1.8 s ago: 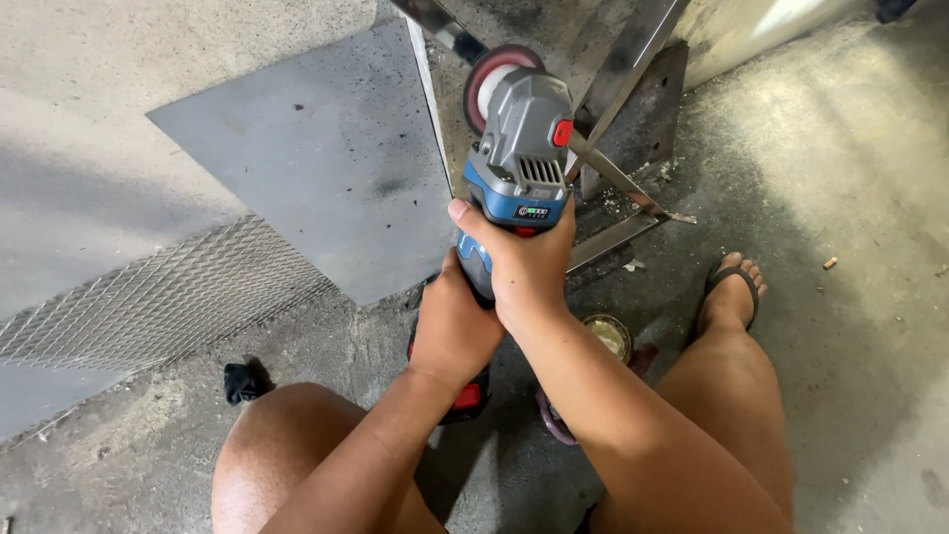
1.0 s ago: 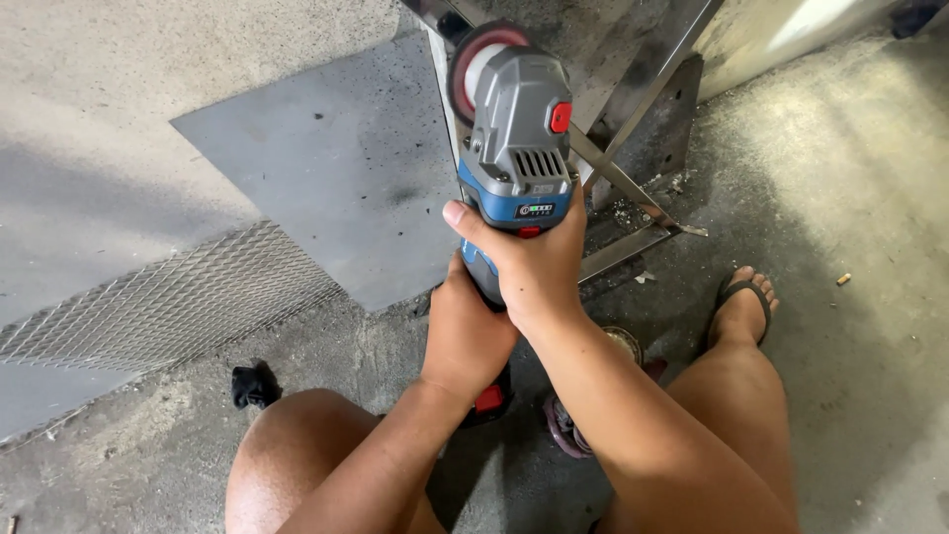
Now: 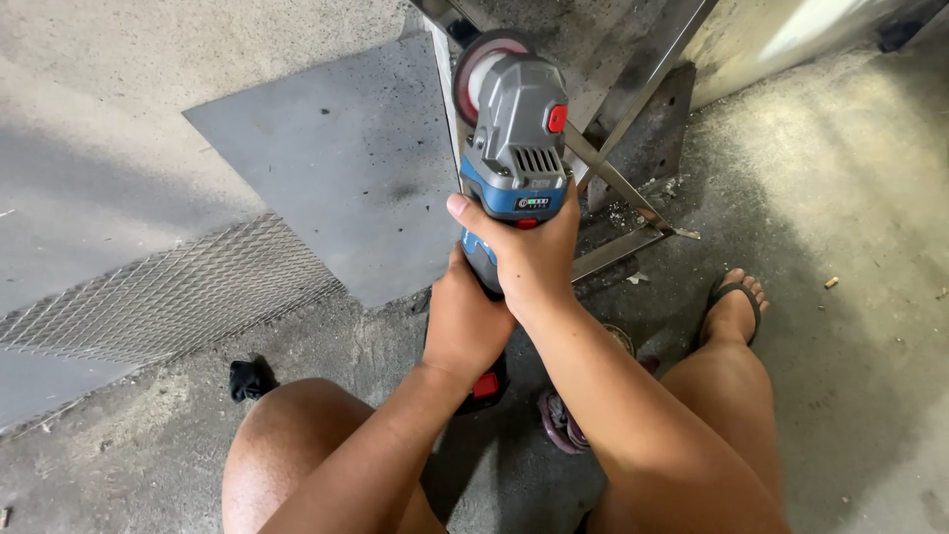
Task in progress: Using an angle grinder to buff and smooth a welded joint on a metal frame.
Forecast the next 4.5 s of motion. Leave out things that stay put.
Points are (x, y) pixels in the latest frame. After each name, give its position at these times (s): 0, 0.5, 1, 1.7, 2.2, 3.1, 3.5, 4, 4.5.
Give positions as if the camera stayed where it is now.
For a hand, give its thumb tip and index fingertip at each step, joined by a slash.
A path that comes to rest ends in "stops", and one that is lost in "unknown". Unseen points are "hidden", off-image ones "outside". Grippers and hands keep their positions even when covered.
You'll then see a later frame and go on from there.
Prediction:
blue and grey cordless angle grinder: (504, 217) (499, 225) (504, 217) (509, 223) (514, 226) (506, 224) (520, 233) (510, 229) (511, 229)
right hand: (443, 205)/(516, 159) (437, 212)/(503, 164) (448, 204)/(519, 164) (456, 210)/(523, 170) (461, 208)/(526, 175) (446, 210)/(519, 171) (477, 206)/(529, 185) (451, 215)/(513, 178) (461, 210)/(523, 180)

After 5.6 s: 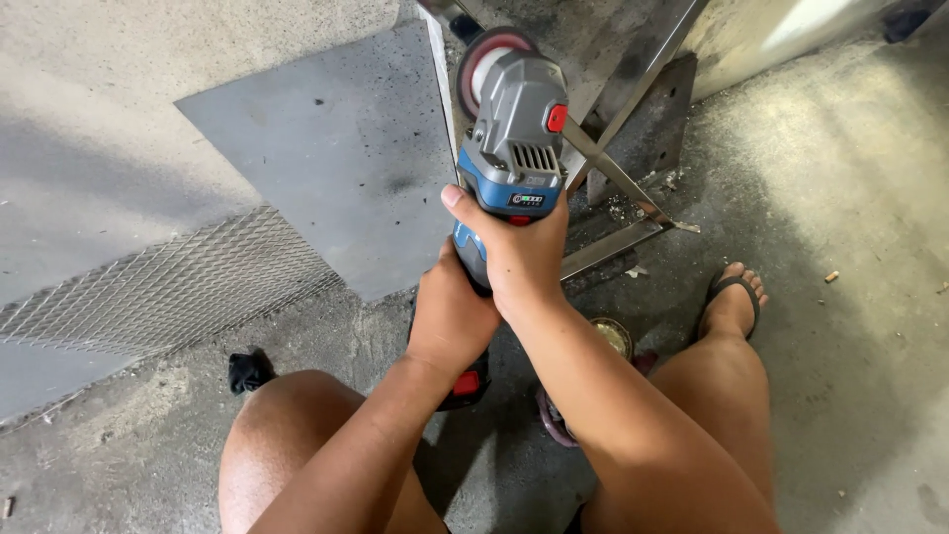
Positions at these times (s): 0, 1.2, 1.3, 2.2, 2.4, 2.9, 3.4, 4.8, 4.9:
blue and grey cordless angle grinder: (495, 212) (518, 226) (522, 230) (512, 228) (510, 222) (506, 215) (517, 227) stops
left hand: (514, 282)/(457, 239) (513, 295)/(468, 252) (511, 299)/(468, 254) (506, 294)/(463, 253) (509, 292)/(460, 250) (511, 283)/(464, 243) (501, 295)/(463, 249) (515, 299)/(468, 257) (513, 300)/(468, 256)
right hand: (435, 194)/(506, 156) (479, 198)/(520, 186) (488, 196)/(527, 189) (471, 194)/(513, 184) (466, 191)/(510, 177) (463, 183)/(515, 162) (485, 193)/(524, 184) (470, 201)/(518, 182) (476, 201)/(523, 186)

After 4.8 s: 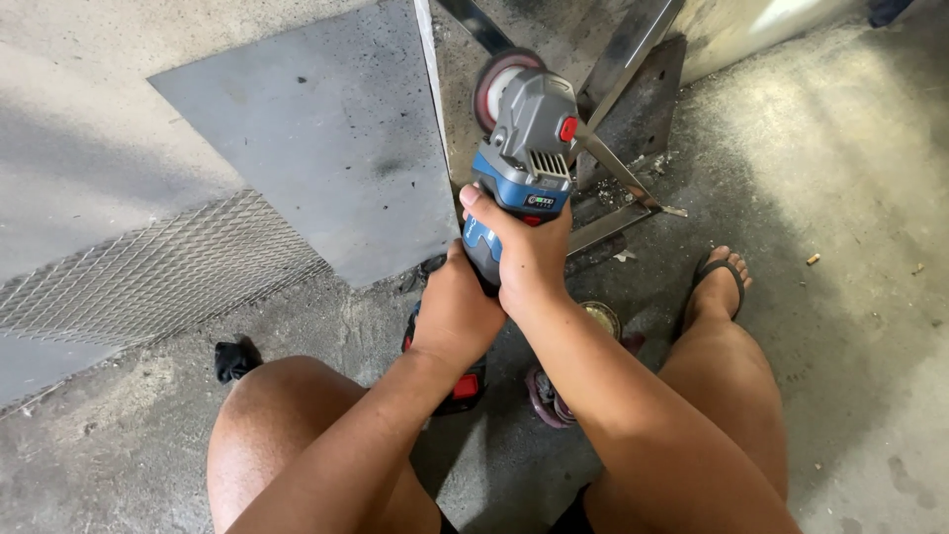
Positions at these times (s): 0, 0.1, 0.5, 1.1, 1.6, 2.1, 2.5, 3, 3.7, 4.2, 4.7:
blue and grey cordless angle grinder: (506, 215) (507, 215) (499, 203) (503, 204) (498, 208) (475, 186) (503, 208) (523, 210) (521, 211) (527, 217) (526, 218)
left hand: (506, 287)/(458, 245) (504, 288)/(458, 244) (507, 275)/(454, 233) (512, 277)/(460, 237) (512, 275)/(463, 239) (507, 255)/(443, 221) (506, 278)/(459, 239) (510, 282)/(474, 239) (517, 282)/(477, 242) (525, 286)/(479, 243) (526, 288)/(484, 251)
right hand: (459, 187)/(507, 168) (465, 188)/(513, 172) (440, 177)/(504, 147) (446, 179)/(498, 155) (440, 184)/(493, 156) (397, 176)/(457, 121) (450, 185)/(496, 161) (489, 176)/(528, 165) (482, 180)/(521, 167) (491, 187)/(529, 179) (487, 189)/(525, 177)

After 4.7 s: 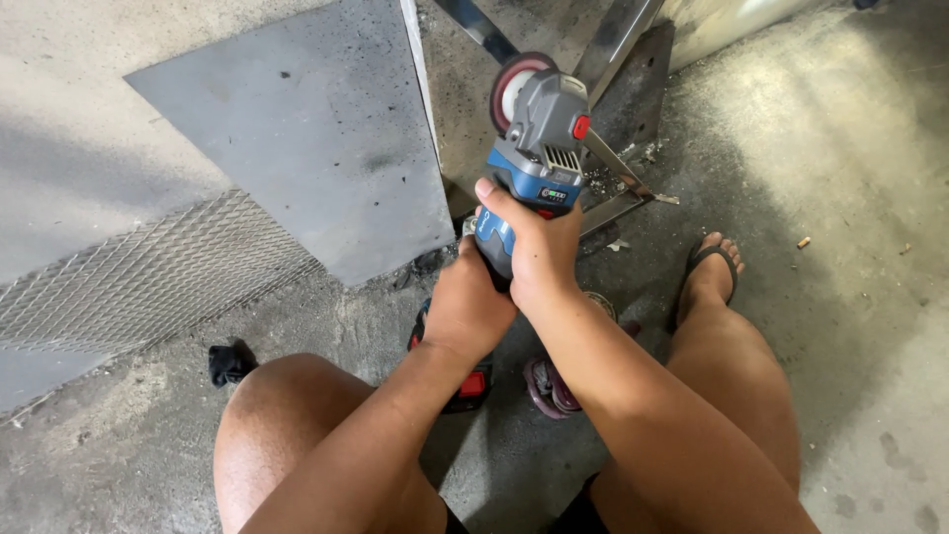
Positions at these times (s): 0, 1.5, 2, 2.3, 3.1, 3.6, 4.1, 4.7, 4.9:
blue and grey cordless angle grinder: (517, 209) (512, 210) (504, 206) (504, 205) (509, 208) (510, 211) (513, 211) (498, 198) (502, 204)
left hand: (519, 280)/(476, 244) (509, 285)/(467, 248) (511, 273)/(463, 237) (504, 274)/(458, 236) (511, 278)/(467, 242) (507, 280)/(468, 244) (513, 277)/(467, 240) (527, 264)/(468, 232) (529, 271)/(476, 239)
right hand: (478, 180)/(516, 168) (474, 185)/(513, 174) (451, 182)/(492, 161) (456, 178)/(496, 163) (464, 183)/(500, 168) (468, 184)/(503, 173) (465, 183)/(508, 164) (432, 196)/(485, 153) (439, 198)/(493, 157)

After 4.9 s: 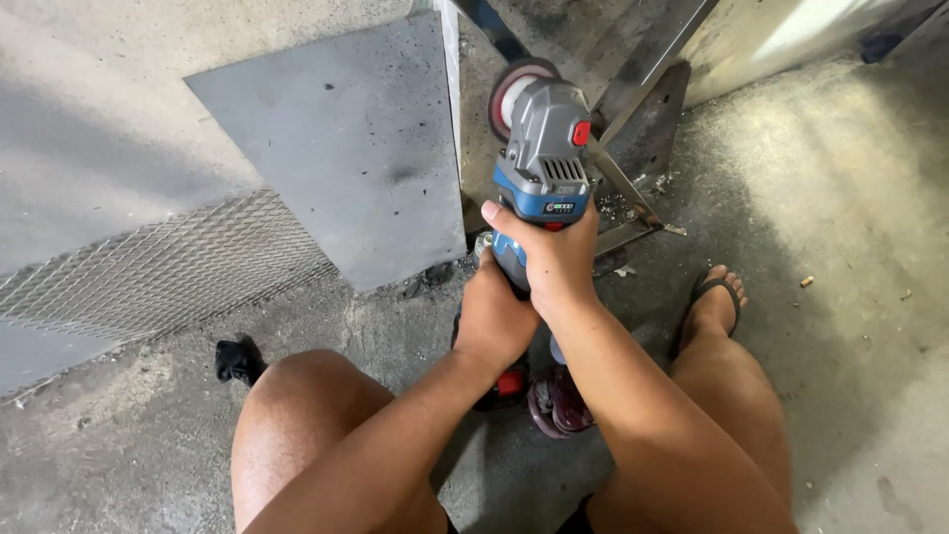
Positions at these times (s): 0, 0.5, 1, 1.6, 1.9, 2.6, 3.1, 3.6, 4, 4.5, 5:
blue and grey cordless angle grinder: (529, 221) (519, 211) (523, 214) (526, 219) (533, 220) (538, 283) (438, 380) (405, 403) (415, 395) (425, 394) (428, 391)
left hand: (550, 287)/(498, 253) (543, 270)/(485, 238) (538, 275)/(485, 238) (533, 281)/(485, 243) (529, 285)/(486, 242) (553, 350)/(527, 322) (458, 465)/(455, 447) (442, 486)/(441, 453) (454, 473)/(451, 446) (461, 472)/(456, 445) (462, 471)/(461, 447)
right hand: (473, 211)/(526, 177) (460, 201)/(521, 160) (468, 197)/(529, 163) (475, 202)/(531, 173) (494, 191)/(533, 179) (502, 255)/(548, 233) (615, 398)/(619, 376) (600, 376)/(607, 333) (588, 365)/(601, 335) (585, 354)/(601, 330) (588, 357)/(599, 336)

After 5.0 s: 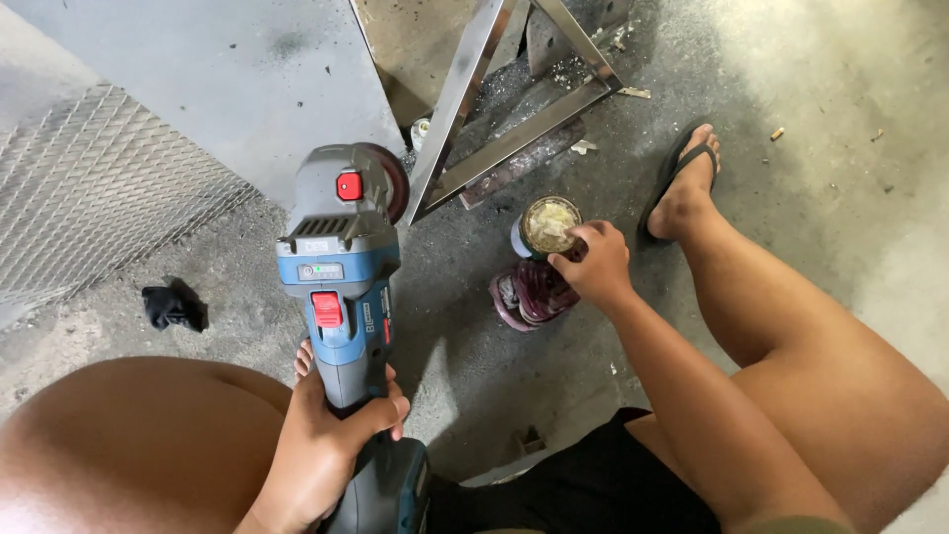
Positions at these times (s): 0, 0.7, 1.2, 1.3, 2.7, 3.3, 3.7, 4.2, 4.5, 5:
left hand: (394, 407)/(394, 379) (398, 420)/(396, 384) (394, 425)/(385, 386) (393, 424)/(384, 386) (382, 423)/(378, 390) (391, 419)/(387, 389) (396, 421)/(391, 393) stops
right hand: (557, 262)/(569, 236) (527, 196)/(532, 125) (481, 40)/outside (475, 37)/outside (477, 42)/outside (473, 53)/outside (491, 60)/outside (477, 53)/outside (438, 10)/outside outside

